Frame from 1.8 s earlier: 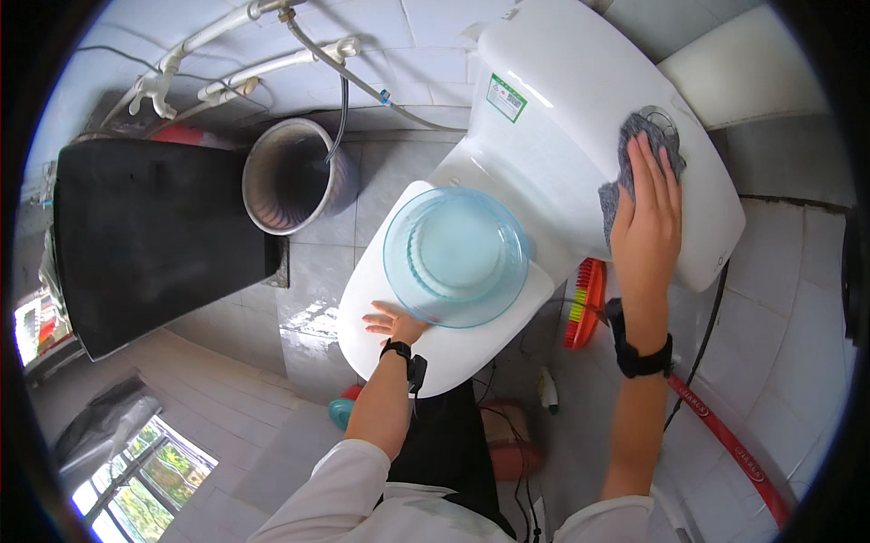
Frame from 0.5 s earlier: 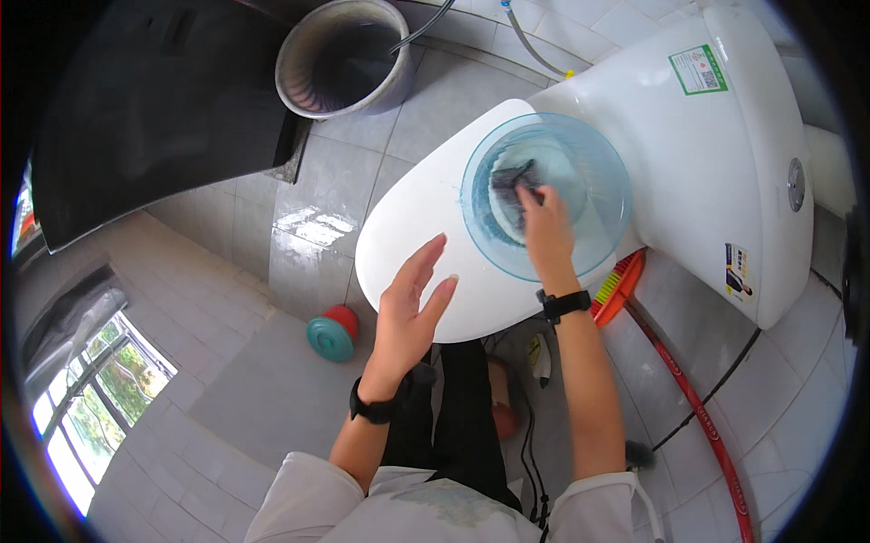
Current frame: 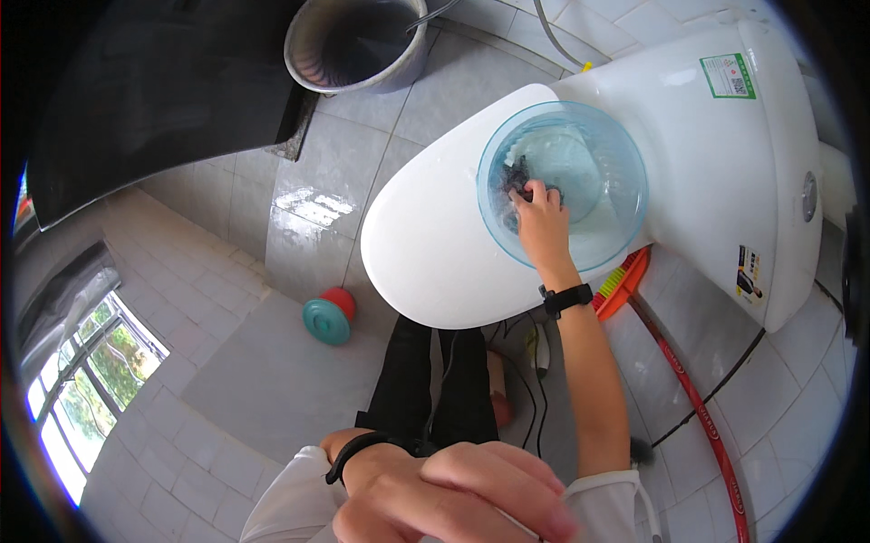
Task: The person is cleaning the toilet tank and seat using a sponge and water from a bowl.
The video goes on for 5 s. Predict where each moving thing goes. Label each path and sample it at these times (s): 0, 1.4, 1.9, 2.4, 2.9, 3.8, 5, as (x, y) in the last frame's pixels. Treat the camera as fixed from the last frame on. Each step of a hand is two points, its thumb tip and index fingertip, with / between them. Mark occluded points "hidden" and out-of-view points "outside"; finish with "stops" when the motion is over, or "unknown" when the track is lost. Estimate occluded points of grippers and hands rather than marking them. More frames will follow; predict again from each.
grey cleaning cloth: (515, 183) (755, 147) (662, 165) (633, 109) (668, 34) (621, 187) (685, 178)
left hand: outside (462, 222)/(433, 198) (463, 227)/(433, 205) unknown
right hand: (525, 204)/(515, 189) (757, 141)/(766, 113) (658, 181)/(649, 154) (636, 136)/(627, 110) (671, 86)/(665, 50) (626, 201)/(626, 181) (675, 192)/(683, 175)

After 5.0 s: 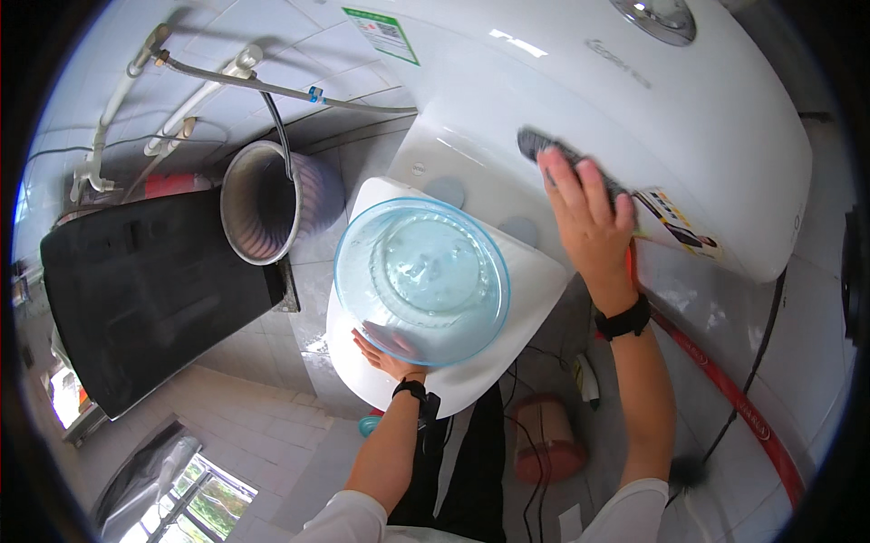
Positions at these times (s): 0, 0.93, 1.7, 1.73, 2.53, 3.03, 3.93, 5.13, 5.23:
grey cleaning cloth: (555, 153) (592, 220) (676, 230) (677, 226) (661, 250) (633, 234) (617, 242) (572, 203) (571, 190)
left hand: (400, 325)/(365, 321) (400, 322)/(366, 317) (396, 321)/(362, 315) (396, 321)/(362, 315) (378, 324)/(347, 316) unknown
right hand: (558, 178)/(545, 154) (594, 229)/(585, 212) (647, 226)/(667, 207) (639, 214)/(659, 195) (697, 205)/(719, 186) (681, 178)/(666, 164) (683, 226)/(675, 207) (588, 222)/(566, 200) (585, 210)/(563, 187)

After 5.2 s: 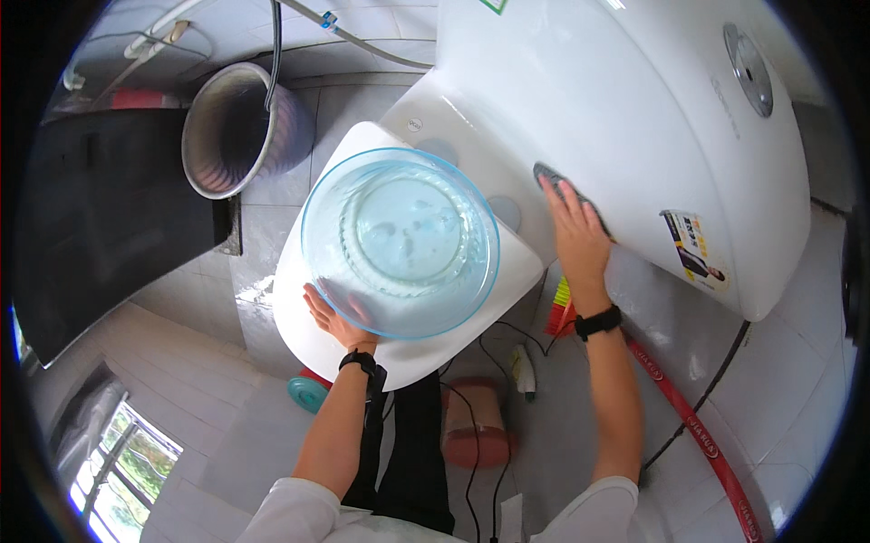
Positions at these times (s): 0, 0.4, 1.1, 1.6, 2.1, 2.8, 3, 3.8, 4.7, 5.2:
grey cleaning cloth: (557, 183) (534, 115) (520, 135) (507, 127) (497, 127) (460, 100) (495, 138) (561, 241) (454, 293) (426, 271)
clear blue plastic basin: (400, 242) (400, 242) (400, 242) (400, 242) (400, 242) (400, 242) (400, 242) (400, 242) (377, 238) (349, 240)
left hand: (351, 290)/(314, 277) (354, 291)/(318, 279) (362, 291)/(327, 275) (363, 294)/(328, 280) (364, 294)/(329, 281) (366, 296)/(332, 282) (365, 296)/(329, 282) (358, 286)/(319, 273) (327, 311)/(293, 269) (305, 326)/(263, 289)
right hand: (567, 206)/(551, 178) (560, 154)/(538, 120) (544, 160)/(518, 128) (517, 146)/(492, 114) (520, 157)/(500, 128) (485, 131)/(465, 105) (513, 169)/(497, 143) (568, 254)/(565, 223) (480, 272)/(459, 240) (454, 243)/(424, 231)

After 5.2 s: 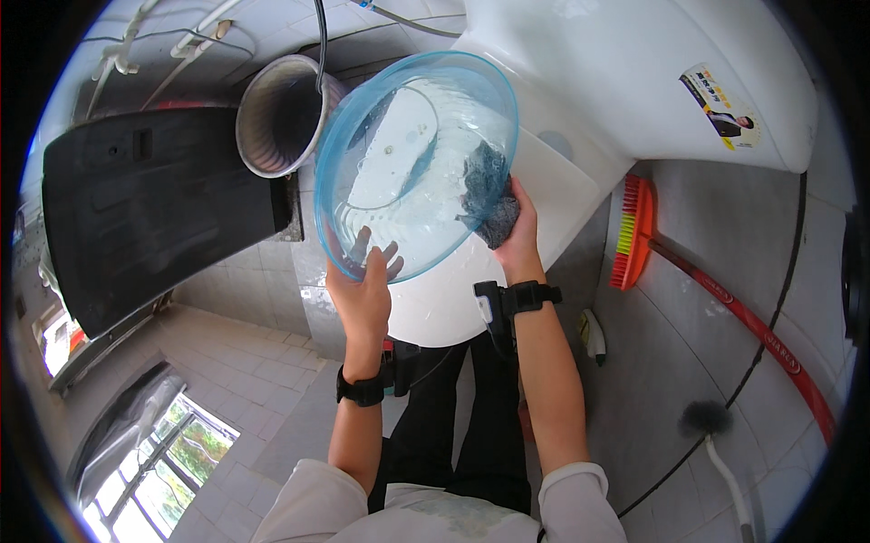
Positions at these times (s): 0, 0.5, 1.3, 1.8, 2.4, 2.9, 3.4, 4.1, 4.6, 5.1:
grey cleaning cloth: (492, 204) (531, 167) (532, 88) (504, 75) (476, 66) (467, 53) (531, 99) (530, 97) (490, 65) (580, 155)
clear blue plastic basin: (416, 167) (400, 174) stops
left hand: (374, 247)/(332, 219) (382, 245)/(368, 227) (464, 265)/(409, 266) (471, 270)/(430, 266) (469, 262)/(403, 283) (472, 260)/(404, 282) (473, 267)/(433, 267) (464, 264)/(428, 260) (454, 254)/(399, 273) (424, 278)/(402, 274)
right hand: (515, 175)/(486, 166) (551, 142)/(526, 135) (537, 114)/(525, 97) (522, 103)/(508, 86) (498, 85)/(478, 78) (482, 70)/(465, 62) (548, 120)/(532, 104) (552, 128)/(534, 119) (511, 93)/(501, 81) (591, 179)/(578, 159)

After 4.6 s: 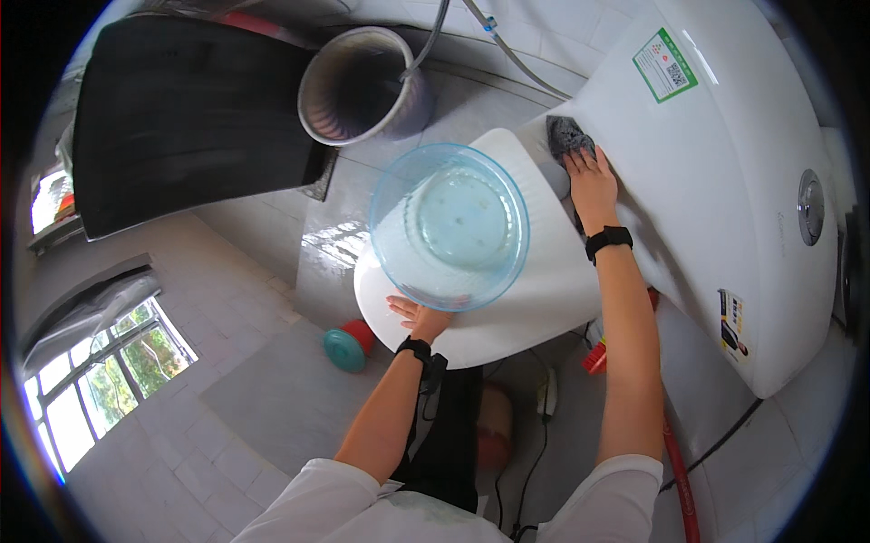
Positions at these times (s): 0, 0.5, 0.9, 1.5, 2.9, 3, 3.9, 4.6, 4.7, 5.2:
grey cleaning cloth: (568, 138) (606, 253) (608, 242) (604, 286) (614, 259) (614, 255) (589, 209) (581, 161) (571, 155) (550, 107)
left hand: (460, 290)/(403, 284) (422, 292)/(403, 280) (455, 292)/(427, 275) (463, 288)/(399, 279) (456, 291)/(441, 274) (456, 292)/(441, 276) (461, 299)/(436, 280) (470, 308)/(441, 281) (467, 312)/(440, 284) (480, 315)/(438, 295)
right hand: (574, 174)/(570, 157) (605, 278)/(602, 255) (613, 280)/(607, 254) (586, 319)/(587, 296) (621, 285)/(622, 262) (618, 281)/(615, 259) (594, 242)/(584, 220) (583, 191)/(580, 170) (578, 182)/(573, 162) (561, 125)/(547, 104)

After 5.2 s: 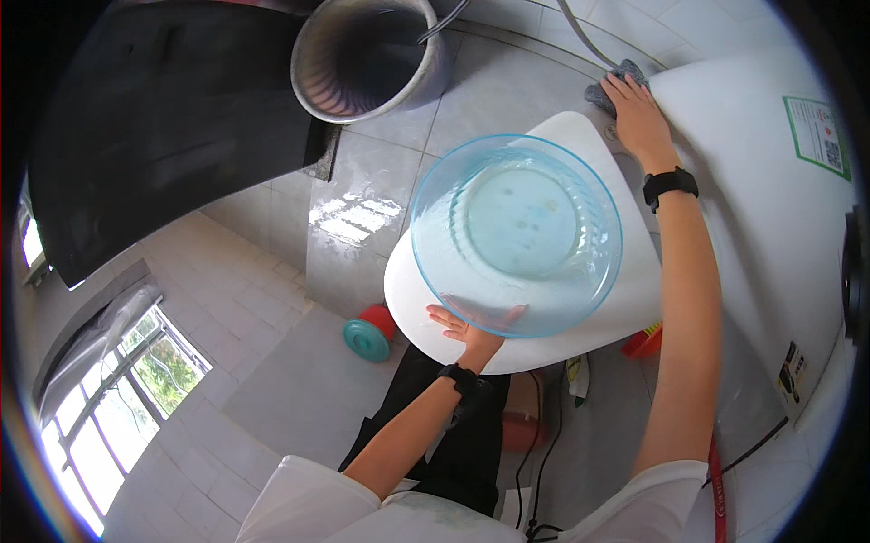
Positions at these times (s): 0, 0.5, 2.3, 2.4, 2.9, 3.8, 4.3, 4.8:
grey cleaning cloth: (616, 84) (628, 120) (656, 191) (642, 145) (670, 214) (683, 242) (690, 88) (684, 160)
left hand: (529, 312)/(479, 286) (526, 304)/(449, 295) (488, 290)/(439, 290) (487, 289)/(438, 289) unknown
right hand: (628, 106)/(611, 80) (647, 158)/(618, 134) (658, 221)/(648, 198) (652, 186)/(641, 159) (676, 253)/(672, 224) (688, 274)/(685, 245) (701, 141)/(693, 96) (694, 199)/(694, 166)

